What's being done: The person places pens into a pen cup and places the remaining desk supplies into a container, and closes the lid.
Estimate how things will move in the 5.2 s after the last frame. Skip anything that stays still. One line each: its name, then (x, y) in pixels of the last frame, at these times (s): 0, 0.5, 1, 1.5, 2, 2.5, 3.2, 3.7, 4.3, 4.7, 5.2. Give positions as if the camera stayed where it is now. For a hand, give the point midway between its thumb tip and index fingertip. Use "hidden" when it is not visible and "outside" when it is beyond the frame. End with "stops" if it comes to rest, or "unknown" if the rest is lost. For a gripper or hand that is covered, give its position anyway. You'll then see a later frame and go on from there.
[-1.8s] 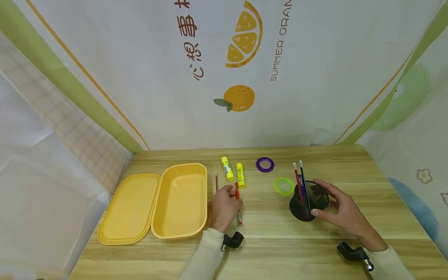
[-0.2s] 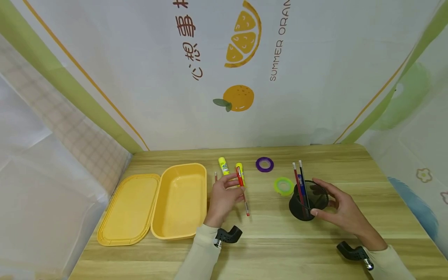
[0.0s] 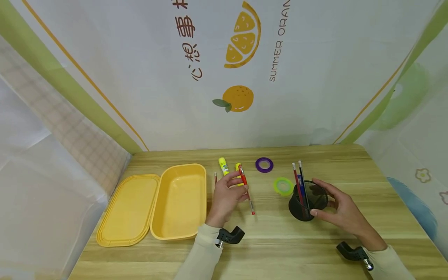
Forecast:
red gel pen: (246, 190) (255, 184) (268, 180) (283, 178) (291, 180) (296, 184) (297, 189) (301, 196) stops
left hand: (242, 180) (250, 173) (264, 171) (279, 170) (287, 172) (292, 175) (292, 179) (292, 180) (289, 177) (281, 174) (269, 172)

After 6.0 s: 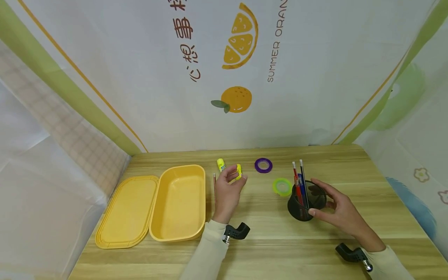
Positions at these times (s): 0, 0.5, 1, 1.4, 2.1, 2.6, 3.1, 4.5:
red pencil with eraser: (215, 192) (218, 194) (221, 195) (223, 196) (227, 202) (227, 202) (227, 201) (236, 194)
left hand: (239, 171) (225, 177) (220, 181) (222, 185) (225, 189) (223, 189) (223, 188) (230, 179)

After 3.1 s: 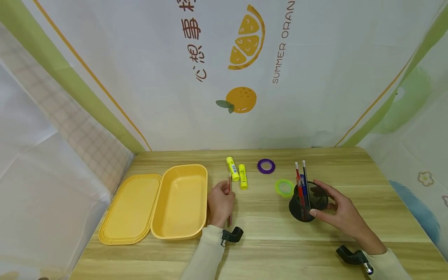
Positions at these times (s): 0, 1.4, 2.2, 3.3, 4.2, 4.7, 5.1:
red pencil with eraser: (230, 200) (241, 193) (255, 180) (287, 174) (301, 188) stops
left hand: (226, 187) (234, 179) (248, 169) (277, 162) (292, 175) stops

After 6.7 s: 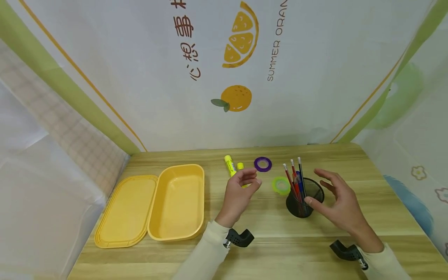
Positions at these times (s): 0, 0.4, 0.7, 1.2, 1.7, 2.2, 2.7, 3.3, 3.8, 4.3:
green tape roll: (281, 185) (281, 185) (281, 185) (281, 185) (281, 185) (281, 185) (275, 186) (273, 188) (267, 187) (267, 187)
left hand: (256, 176) (239, 176) (220, 177) (187, 180) (154, 186) (146, 195) (152, 202) stops
right hand: (308, 185) (300, 185) (288, 189) (270, 190) (259, 191) (259, 184) stops

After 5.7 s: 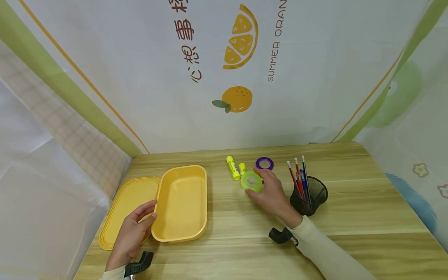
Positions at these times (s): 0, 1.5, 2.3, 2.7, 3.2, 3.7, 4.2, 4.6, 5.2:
green tape roll: (251, 182) (195, 177) (181, 183) (179, 184) (179, 186) (179, 189) (183, 191) stops
right hand: (246, 180) (188, 177) (175, 182) (173, 184) (173, 184) (174, 184) (170, 180) (173, 174) (196, 168)

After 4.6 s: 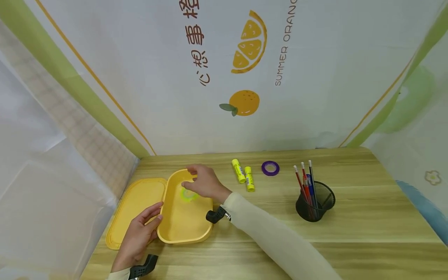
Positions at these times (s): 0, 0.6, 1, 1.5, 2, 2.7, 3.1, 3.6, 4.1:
right hand: (180, 176) (202, 170) (216, 169) (238, 166) (256, 165) (265, 166) stops

